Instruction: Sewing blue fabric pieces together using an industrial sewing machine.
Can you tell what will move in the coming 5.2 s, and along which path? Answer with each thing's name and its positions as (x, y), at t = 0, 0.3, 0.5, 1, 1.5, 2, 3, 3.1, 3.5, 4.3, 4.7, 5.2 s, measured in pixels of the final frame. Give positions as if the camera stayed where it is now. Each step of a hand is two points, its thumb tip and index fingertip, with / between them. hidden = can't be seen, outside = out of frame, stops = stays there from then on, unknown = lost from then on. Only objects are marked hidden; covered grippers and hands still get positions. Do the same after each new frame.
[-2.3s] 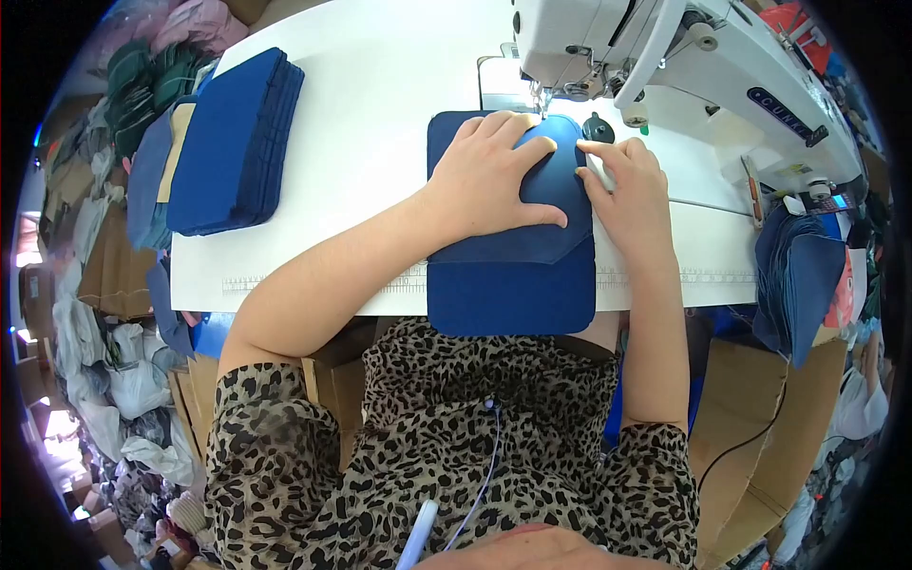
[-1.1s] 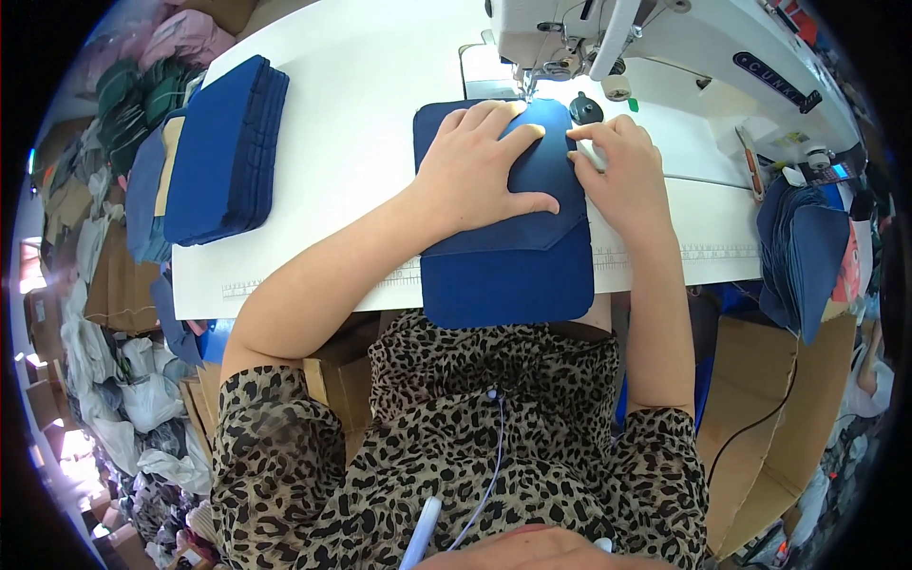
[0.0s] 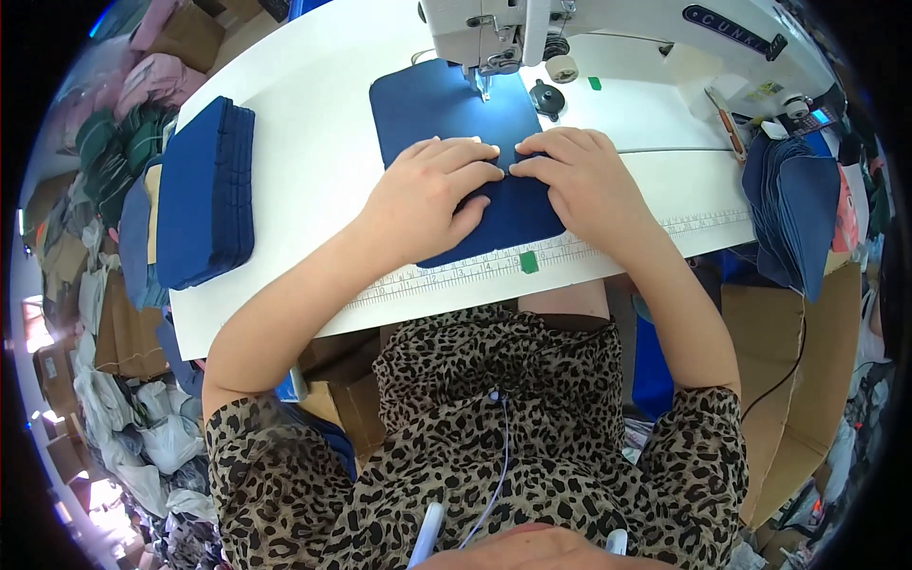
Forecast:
blue fabric panel with attached pocket: (463, 160) (459, 130) (457, 104) (451, 89) (447, 90) (411, 225) (298, 396) (275, 427) (306, 421) (281, 431) stops
royal blue rounded fabric panel: (192, 192) (192, 192) (192, 192) (192, 192) (192, 192) (192, 192) (192, 192) (192, 192) (192, 192) (192, 192) (208, 187) (210, 185)
left hand: (476, 200)/(495, 173) (472, 165)/(482, 142) (466, 134)/(473, 112) (464, 114)/(473, 96) (457, 115)/(450, 89) (408, 278)/(398, 242) (257, 384)/(248, 374) (245, 418)/(237, 412) (286, 436)/(276, 430) (234, 236)/(229, 232) (241, 239)/(229, 223) (228, 240)/(226, 229)
right hand: (549, 179)/(524, 171) (540, 144)/(512, 137) (533, 118)/(506, 113) (534, 118)/(508, 103) (542, 113)/(523, 107) (510, 156)/(492, 153) (534, 141)/(508, 118) (529, 139)/(501, 117) (532, 141)/(505, 120) (530, 142)/(511, 129) (525, 145)/(510, 131) (521, 146)/(509, 134)

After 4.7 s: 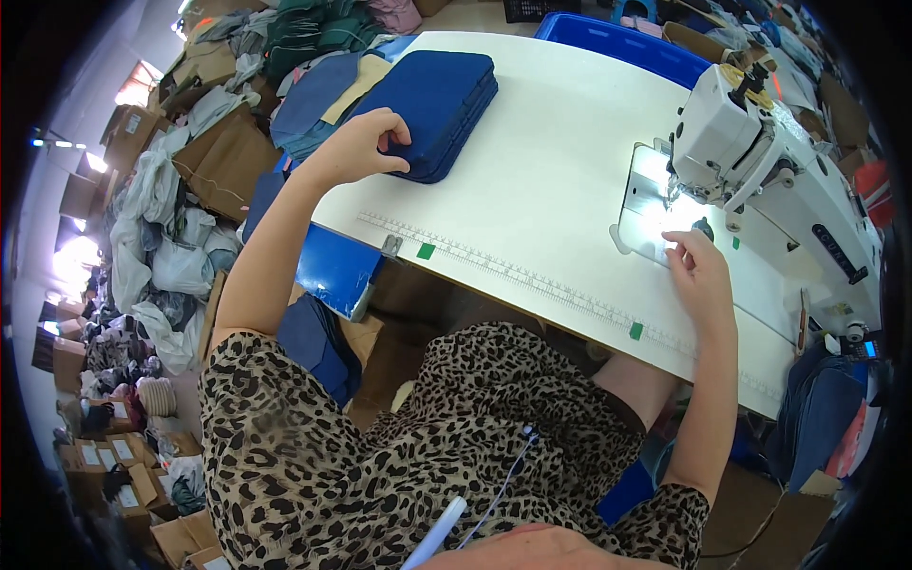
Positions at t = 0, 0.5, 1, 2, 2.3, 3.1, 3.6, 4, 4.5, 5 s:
royal blue rounded fabric panel: (425, 103) (422, 102) (446, 95) (610, 294) (614, 289) (602, 283) (607, 284) (613, 289) (600, 260) (609, 263)
slate blue fabric pocket piece: (824, 413) (824, 413) (824, 413) (835, 410) (842, 412) (600, 300) (599, 293) (605, 306) (588, 269) (596, 277)
left hand: (406, 164)/(403, 142) (391, 155)/(394, 145) (471, 147)/(466, 140) (599, 274)/(623, 235) (613, 264)/(632, 235) (619, 243)/(632, 224) (612, 229)/(616, 217) (634, 248)/(637, 240) (609, 203)/(613, 198) (631, 217)/(631, 215)
right hand: (672, 255)/(668, 237) (669, 253)/(666, 239) (672, 254)/(667, 239) (808, 414)/(819, 410) (822, 425)/(825, 423) (631, 364)/(634, 343) (647, 341)/(649, 328) (623, 374)/(619, 363) (609, 336)/(606, 322) (604, 352)/(603, 345)

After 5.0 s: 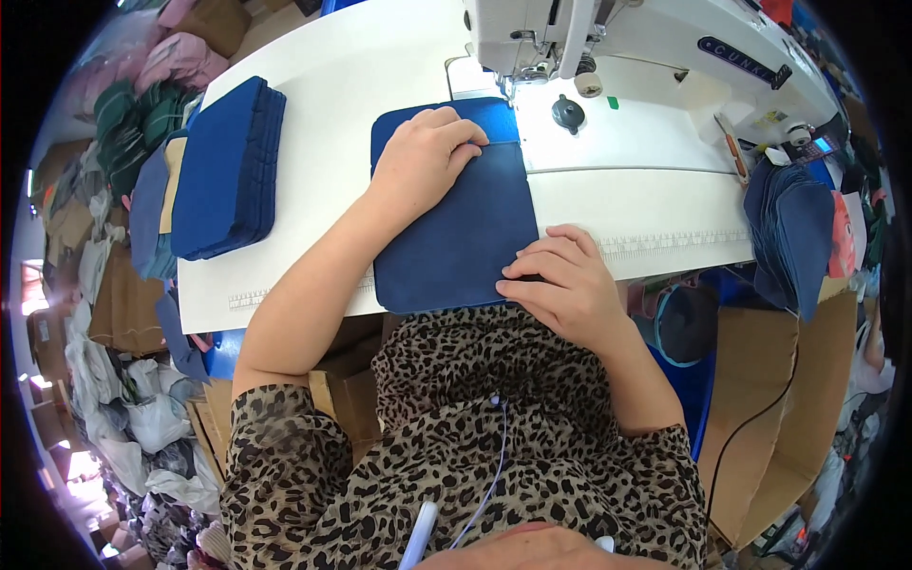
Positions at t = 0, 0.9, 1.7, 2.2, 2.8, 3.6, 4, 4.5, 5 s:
royal blue rounded fabric panel: (453, 208) (453, 208) (450, 195) (449, 165) (446, 165) (450, 166) (452, 167) (454, 168) (452, 160)
slate blue fabric pocket piece: (455, 228) (456, 228) (448, 216) (446, 181) (443, 183) (450, 186) (451, 186) (452, 186) (452, 178)
left hand: (475, 146)/(476, 143) (478, 149)/(487, 145) (500, 191)/(508, 155) (495, 157)/(504, 124) (507, 192)/(502, 135) (467, 140)/(471, 119) (477, 147)/(473, 122) (503, 191)/(480, 121) (517, 241)/(509, 173)
right hand: (516, 292)/(509, 288) (501, 304)/(496, 295) (531, 306)/(519, 279) (522, 282)/(514, 244) (559, 240)/(532, 220) (546, 247)/(536, 233) (544, 248)/(538, 239) (563, 250)/(545, 241) (563, 246)/(542, 228)

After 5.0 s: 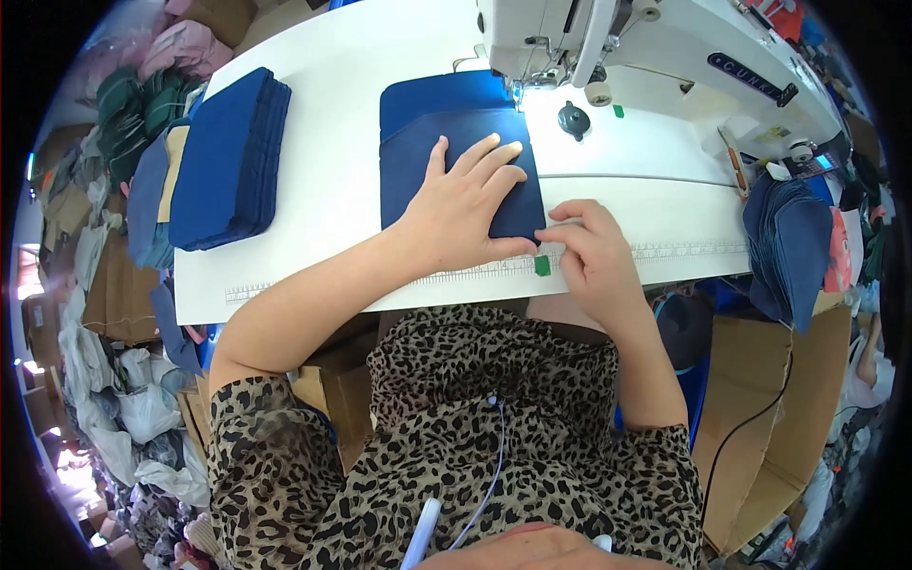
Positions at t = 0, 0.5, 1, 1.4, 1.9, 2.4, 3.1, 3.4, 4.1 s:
royal blue rounded fabric panel: (459, 160) (456, 153) (459, 163) (454, 130) (450, 101) (447, 86) (434, 61) (437, 66) (387, 158)
slate blue fabric pocket piece: (460, 178) (457, 173) (460, 182) (454, 147) (451, 114) (447, 100) (436, 81) (439, 82) (412, 157)
left hand: (520, 243)/(515, 176) (518, 239)/(517, 168) (523, 253)/(520, 179) (519, 208)/(512, 139) (506, 162)/(503, 121) (499, 143)/(508, 136) (488, 118)/(504, 106) (486, 118)/(504, 107) (445, 147)/(444, 121)
right hand: (565, 249)/(545, 231) (570, 248)/(545, 231) (573, 251)/(553, 239) (564, 207)/(544, 194) (561, 160)/(536, 156) (558, 158)/(532, 147) (559, 158)/(536, 147) (557, 157)/(537, 151) (552, 156)/(536, 151)

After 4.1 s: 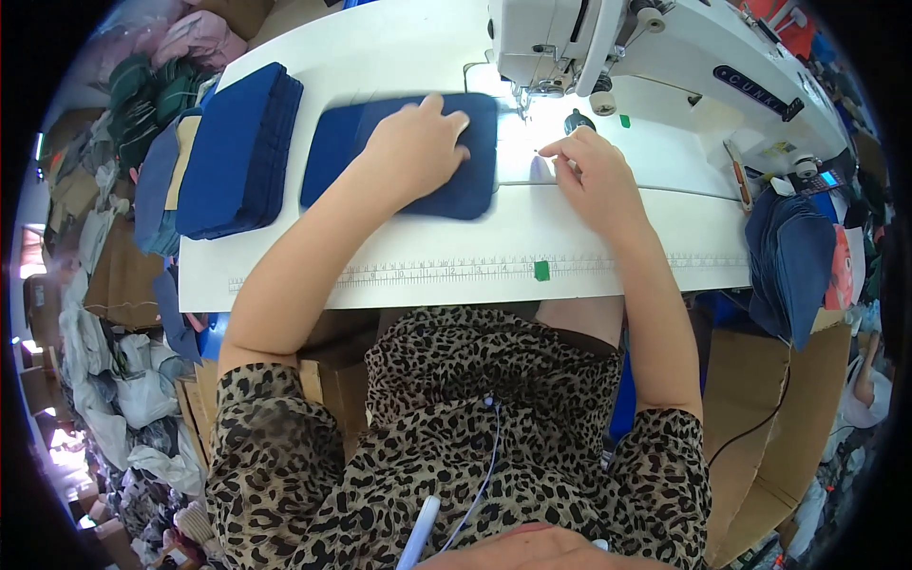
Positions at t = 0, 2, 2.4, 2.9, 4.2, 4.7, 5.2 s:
royal blue rounded fabric panel: (399, 157) (449, 239) (450, 236) stops
slate blue fabric pocket piece: (423, 157) (452, 208) (455, 205) stops
left hand: (456, 148)/(456, 123) (489, 136)/(491, 128) (490, 138)/(490, 130) (489, 135)/(492, 127) (484, 180)/(508, 149) (476, 170)/(510, 155) (479, 169)/(515, 160)
right hand: (561, 162)/(546, 157) (524, 261)/(526, 254) (523, 261)/(525, 253) (525, 259)/(526, 250) (525, 280)/(523, 249) stops

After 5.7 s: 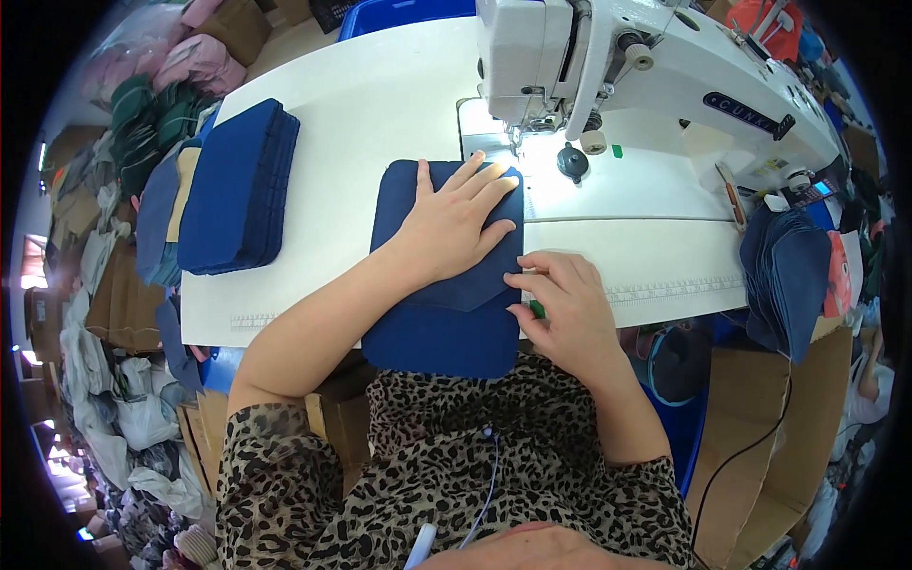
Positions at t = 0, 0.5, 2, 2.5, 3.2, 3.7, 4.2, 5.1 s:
royal blue rounded fabric panel: (445, 268) (455, 254) (460, 249) (452, 246) (454, 245) (454, 246) (451, 247) (463, 241)
slate blue fabric pocket piece: (449, 235) (455, 220) (460, 213) (453, 210) (454, 211) (453, 212) (451, 212) (459, 204)
left hand: (501, 224)/(508, 183) (520, 219)/(505, 160) (508, 215)/(487, 145) (459, 212)/(419, 140) (419, 233)/(390, 171) (418, 231)/(394, 168) (484, 263)/(504, 228) (491, 258)/(521, 241)
right hand: (518, 311)/(516, 281) (532, 285)/(526, 260) (535, 278)/(530, 250) (526, 275)/(524, 247) (528, 275)/(526, 247) (529, 275)/(528, 249) (532, 277)/(528, 250) (557, 262)/(543, 243)

